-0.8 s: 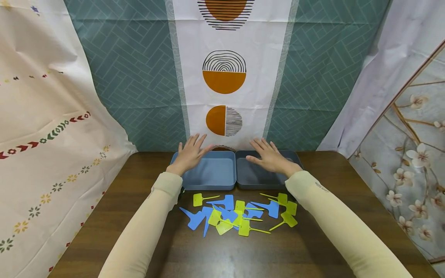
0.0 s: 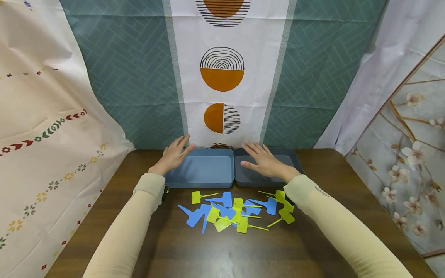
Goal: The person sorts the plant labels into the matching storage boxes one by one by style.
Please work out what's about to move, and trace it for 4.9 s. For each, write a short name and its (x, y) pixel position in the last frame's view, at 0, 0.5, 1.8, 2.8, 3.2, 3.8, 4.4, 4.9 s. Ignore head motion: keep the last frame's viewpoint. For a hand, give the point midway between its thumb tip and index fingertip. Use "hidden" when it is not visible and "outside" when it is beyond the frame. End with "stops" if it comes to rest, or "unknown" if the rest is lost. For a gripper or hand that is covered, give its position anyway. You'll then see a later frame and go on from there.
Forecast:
left hand: (189, 140) (182, 144) (168, 155) (164, 160) (165, 164) (164, 169) stops
right hand: (241, 155) (237, 158) (223, 173) (214, 190) (210, 198) unknown

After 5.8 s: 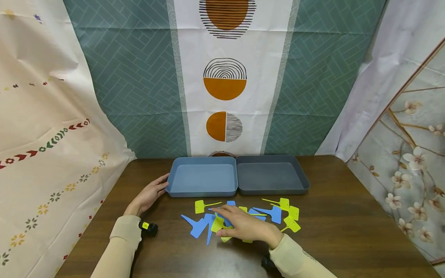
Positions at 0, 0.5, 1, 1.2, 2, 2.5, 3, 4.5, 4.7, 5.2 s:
yellow-green plant label: (218, 224) (218, 224) (218, 224) (217, 225) (217, 224) (221, 223) (221, 220) (231, 206) (232, 204) (234, 199)
right hand: (211, 222) (210, 223) (210, 226) (211, 227) (211, 226) (216, 224) (217, 218) (226, 204) (226, 203) (229, 197)

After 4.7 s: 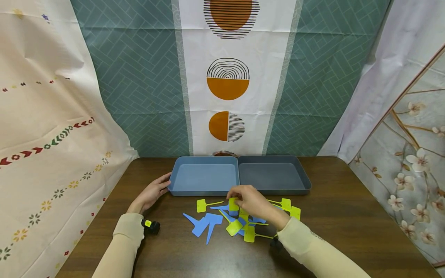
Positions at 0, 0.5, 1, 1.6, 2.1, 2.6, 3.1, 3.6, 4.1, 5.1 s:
yellow-green plant label: (234, 204) (236, 199) (244, 184) (257, 170) (265, 166) (267, 164) (261, 173) stops
right hand: (228, 202) (231, 196) (240, 181) (255, 165) (260, 160) (263, 159) (265, 158) (266, 160) (265, 162) (267, 181)

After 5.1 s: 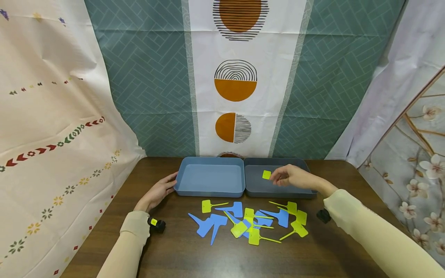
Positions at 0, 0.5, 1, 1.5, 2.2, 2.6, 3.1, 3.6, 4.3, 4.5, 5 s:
blue plant label: (282, 218) (282, 218) (282, 218) (279, 217) (280, 217) (280, 217) (281, 212) (278, 204) (269, 196) (264, 191) (254, 182)
right hand: (273, 183) (273, 203) (272, 215) (271, 220) (271, 221) (272, 221) (272, 213) (269, 204) (259, 195) (255, 191) (245, 182)

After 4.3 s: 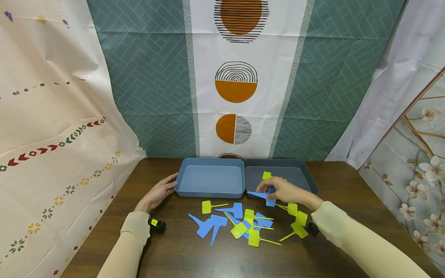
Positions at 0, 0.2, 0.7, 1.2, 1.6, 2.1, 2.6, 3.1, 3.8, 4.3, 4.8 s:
blue plant label: (269, 197) (264, 192) (255, 183) (247, 178) (239, 175) (231, 170) (228, 175) (227, 176) (228, 183) stops
right hand: (260, 196) (255, 192) (246, 183) (238, 177) (232, 173) (223, 169) (222, 173) (222, 173) (225, 172) (230, 171) (239, 173)

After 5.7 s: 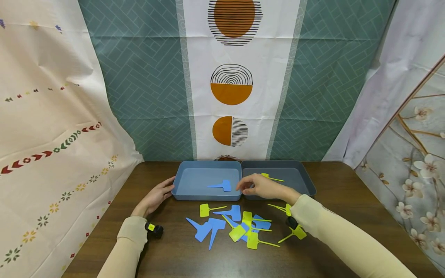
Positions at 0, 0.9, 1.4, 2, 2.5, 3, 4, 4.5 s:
yellow-green plant label: (236, 233) (236, 233) (236, 233) (236, 233) (238, 230) (238, 230) (243, 212) (257, 189)
right hand: (237, 193) (233, 215) (232, 223) (233, 231) (233, 228) (234, 227) (238, 208) (253, 187)

